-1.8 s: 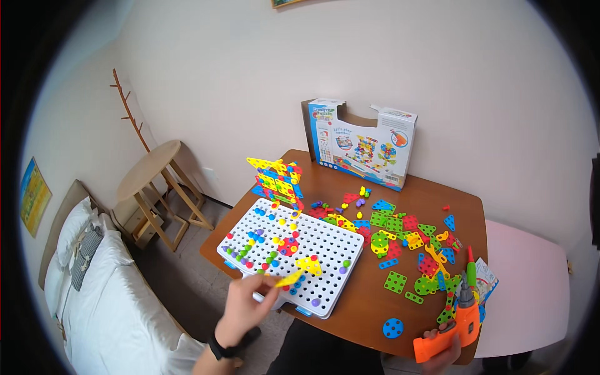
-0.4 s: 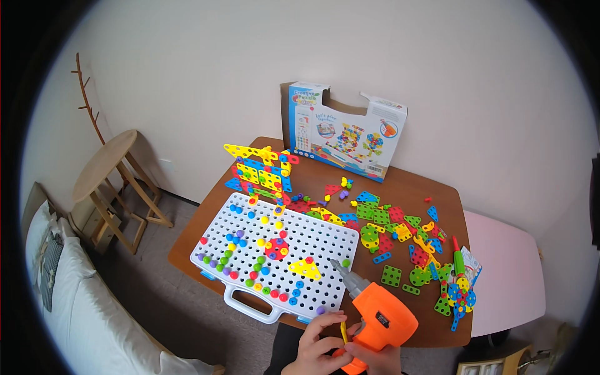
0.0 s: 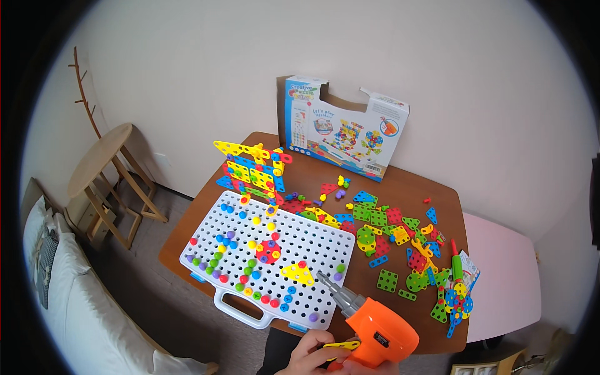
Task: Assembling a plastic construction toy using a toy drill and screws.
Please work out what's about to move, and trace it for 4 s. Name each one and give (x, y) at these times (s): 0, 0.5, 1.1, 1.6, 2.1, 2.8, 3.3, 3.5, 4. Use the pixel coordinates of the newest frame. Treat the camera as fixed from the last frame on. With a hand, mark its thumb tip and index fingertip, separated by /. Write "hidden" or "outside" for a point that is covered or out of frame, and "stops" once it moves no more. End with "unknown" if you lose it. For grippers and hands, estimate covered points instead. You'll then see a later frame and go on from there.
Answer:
orange toy drill: (376, 329) (372, 325) (375, 329) (421, 291) (390, 242) (421, 257) (452, 290) (451, 293) (442, 295)
yellow triangular plate: (341, 346) (339, 344) (340, 342) (374, 306) (312, 254) (300, 247) (311, 245) (309, 254) (309, 253)
left hand: (349, 359)/(345, 352) (328, 355)/(341, 351) (335, 345)/(330, 336) (314, 341)/(306, 327) (289, 327)/(282, 314) (288, 254)/(296, 246) (286, 266)/(305, 250) (280, 274)/(300, 258) (282, 276)/(298, 260)
right hand: (342, 366)/(354, 339) (349, 356)/(356, 332) (353, 356)/(359, 332) (394, 321)/(404, 302) (373, 261)/(376, 248) (406, 278)/(407, 259) (435, 312)/(440, 291) (435, 313)/(440, 293) (426, 315)/(431, 295)

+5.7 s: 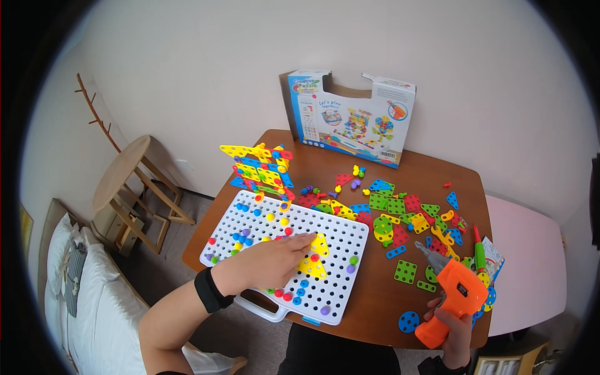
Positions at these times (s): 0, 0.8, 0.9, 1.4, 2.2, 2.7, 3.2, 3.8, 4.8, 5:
orange toy drill: (456, 292) (454, 291) (454, 291) (453, 292) (453, 292) (452, 292) (453, 293) (466, 302) (460, 306) (459, 305)
right hand: (438, 313)/(446, 292) (436, 312)/(442, 291) (436, 312)/(442, 291) (436, 312)/(442, 293) (437, 312)/(442, 293) (435, 313)/(441, 294) (435, 314)/(442, 295) (450, 321)/(455, 303) (449, 320)/(451, 307) (447, 319)/(448, 306)

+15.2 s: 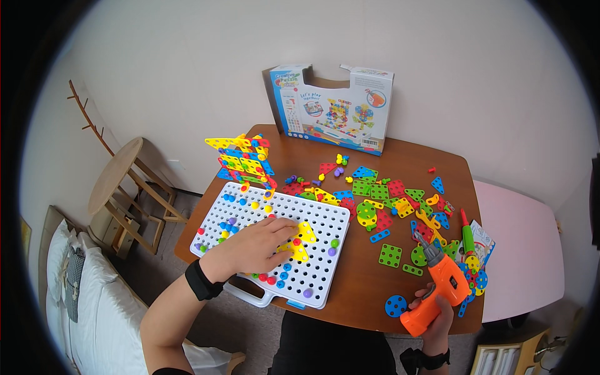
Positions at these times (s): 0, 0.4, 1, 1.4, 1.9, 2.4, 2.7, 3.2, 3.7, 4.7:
orange toy drill: (445, 284) (445, 284) (445, 284) (444, 285) (435, 286) (422, 298) (424, 297) (424, 298) (430, 293) (445, 287)
right hand: (440, 297)/(431, 285) (440, 296)/(431, 285) (441, 296)/(431, 285) (440, 296)/(430, 286) (430, 301)/(422, 287) (412, 311)/(401, 300) (415, 312)/(403, 300) (414, 313)/(403, 302) (425, 309)/(415, 296) (442, 300)/(431, 289)

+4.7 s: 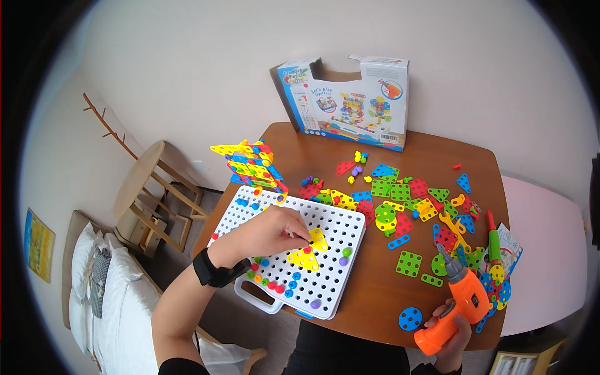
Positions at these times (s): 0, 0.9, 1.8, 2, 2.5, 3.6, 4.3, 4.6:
orange toy drill: (464, 300) (464, 300) (464, 300) (463, 301) (464, 300) (358, 203) (338, 201) (336, 204)
left hand: (304, 246)/(309, 240) (312, 246)/(318, 241) (308, 247)/(317, 238) (308, 249)/(315, 240) (309, 248)/(314, 235) (337, 321)/(333, 306) (345, 320)/(341, 304) (345, 319)/(341, 305)
right hand: (459, 315)/(450, 301) (460, 317)/(449, 302) (460, 316)/(450, 302) (459, 316)/(449, 301) (459, 316)/(449, 301) (362, 240)/(358, 216) (346, 235)/(339, 208) (345, 237)/(337, 211)

